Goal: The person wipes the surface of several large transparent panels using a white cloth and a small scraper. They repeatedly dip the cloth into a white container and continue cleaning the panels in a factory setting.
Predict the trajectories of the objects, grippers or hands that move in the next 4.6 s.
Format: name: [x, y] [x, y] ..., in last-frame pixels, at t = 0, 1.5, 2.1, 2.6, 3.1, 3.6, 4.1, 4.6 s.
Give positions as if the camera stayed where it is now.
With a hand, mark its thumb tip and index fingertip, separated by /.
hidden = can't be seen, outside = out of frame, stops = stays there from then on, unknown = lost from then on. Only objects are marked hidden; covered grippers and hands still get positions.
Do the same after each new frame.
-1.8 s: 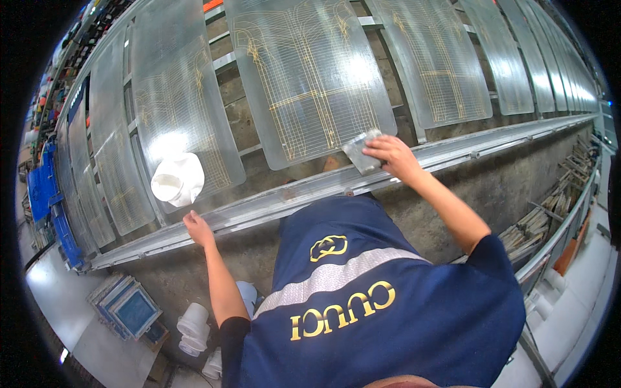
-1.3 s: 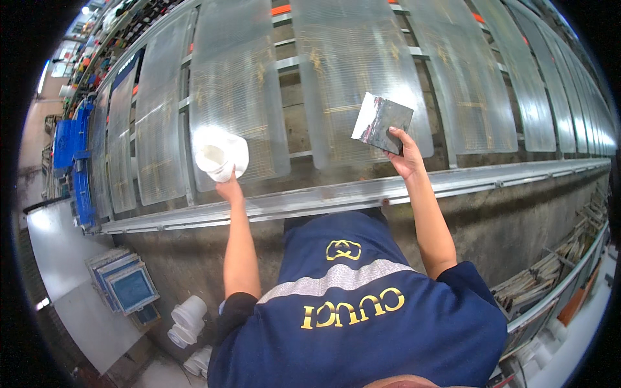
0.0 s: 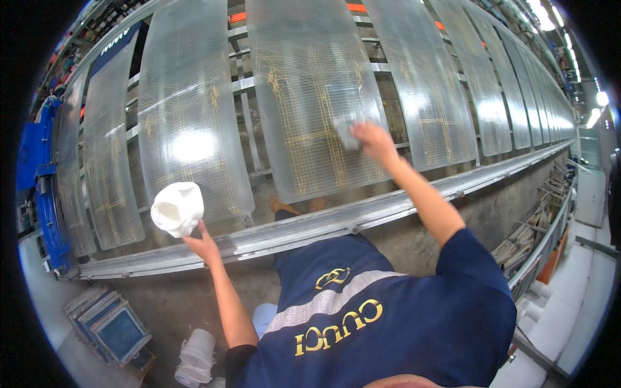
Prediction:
small gray scraper: [348, 133] [345, 144] [333, 92] [353, 62] [371, 184] [298, 84] [297, 102] [299, 117]
right hand: [369, 144]/[354, 130] [360, 154]/[346, 139] [353, 100]/[338, 88] [361, 72]/[354, 60] [385, 192]/[373, 176] [310, 103]/[297, 88] [303, 97]/[293, 89] [317, 131]/[301, 118]

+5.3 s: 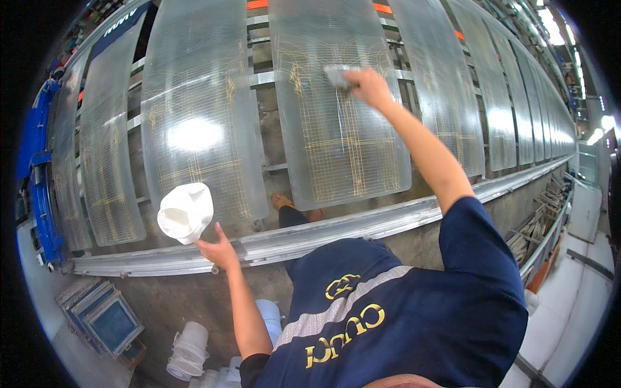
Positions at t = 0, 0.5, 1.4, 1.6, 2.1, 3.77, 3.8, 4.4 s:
small gray scraper: [340, 77] [344, 104] [391, 164] [389, 156] [398, 152] [351, 62] [351, 56] [373, 84]
left hand: [217, 223]/[197, 233] [215, 226]/[194, 236] [303, 170]/[295, 157] [341, 115]/[334, 97] [347, 110]/[339, 91] [211, 277]/[220, 274] [214, 278]/[223, 275] [193, 271]/[200, 265]
right hand: [360, 93]/[349, 78] [354, 114]/[345, 99] [403, 179]/[398, 161] [401, 170]/[397, 154] [406, 165]/[405, 156] [362, 77]/[353, 64] [360, 74]/[351, 61] [385, 95]/[377, 81]

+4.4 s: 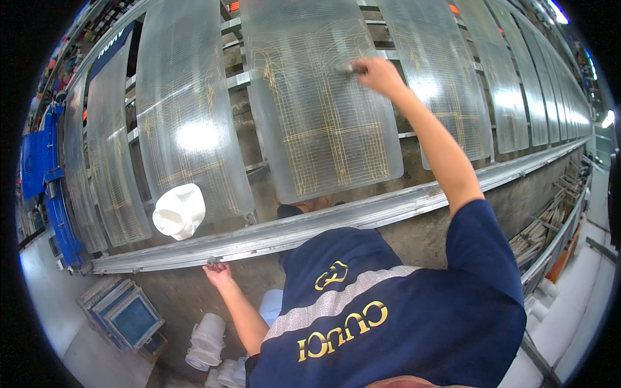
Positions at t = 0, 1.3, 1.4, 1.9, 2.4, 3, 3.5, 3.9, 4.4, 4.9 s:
small gray scraper: [350, 69] [376, 180] [369, 158] [348, 93] [354, 48] [370, 172] [292, 136] [273, 66] [312, 195] [298, 62]
left hand: [200, 264]/[207, 258] [204, 277]/[212, 277] [205, 280]/[212, 280] [212, 282]/[214, 279] [206, 276]/[209, 274] [244, 288]/[249, 284] [257, 297]/[265, 300] [240, 294]/[243, 298] [256, 283]/[256, 282] [228, 271]/[233, 271]
right hand: [363, 79]/[354, 66] [390, 185]/[374, 169] [388, 163]/[373, 148] [370, 102]/[351, 92] [369, 60]/[358, 46] [386, 182]/[373, 165] [314, 141]/[291, 130] [289, 72]/[276, 63] [330, 199]/[307, 187] [318, 71]/[302, 59]

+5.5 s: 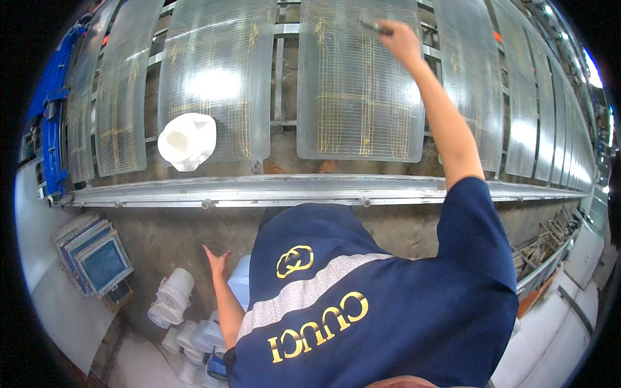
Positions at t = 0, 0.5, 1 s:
small gray scraper: [376, 27] [374, 153] [388, 120]
left hand: [221, 247]/[207, 243] [261, 274]/[251, 272] [187, 210]/[180, 213]
right hand: [385, 40]/[379, 24] [391, 163]/[376, 147] [392, 137]/[393, 125]

